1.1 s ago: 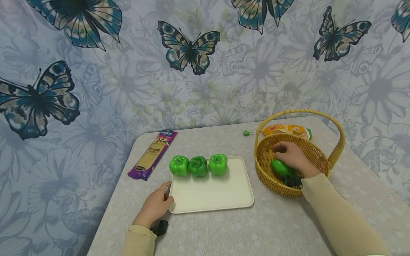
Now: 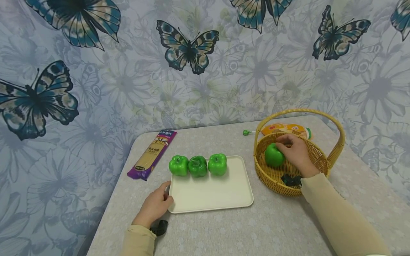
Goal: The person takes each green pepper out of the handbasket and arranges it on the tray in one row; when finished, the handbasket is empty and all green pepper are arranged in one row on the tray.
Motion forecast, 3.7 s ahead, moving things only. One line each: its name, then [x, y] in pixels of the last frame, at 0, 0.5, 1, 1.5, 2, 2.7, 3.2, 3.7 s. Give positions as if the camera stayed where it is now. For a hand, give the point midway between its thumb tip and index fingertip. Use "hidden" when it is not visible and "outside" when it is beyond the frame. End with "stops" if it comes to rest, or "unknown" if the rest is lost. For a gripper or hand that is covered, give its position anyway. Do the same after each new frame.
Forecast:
green bell pepper: [275, 156] [275, 155] [273, 155] [274, 154] [273, 155] [273, 153] [262, 161] [238, 163]
right hand: [271, 142] [267, 145] [262, 149] [264, 148] [263, 148] [264, 147] [255, 153] [230, 161]

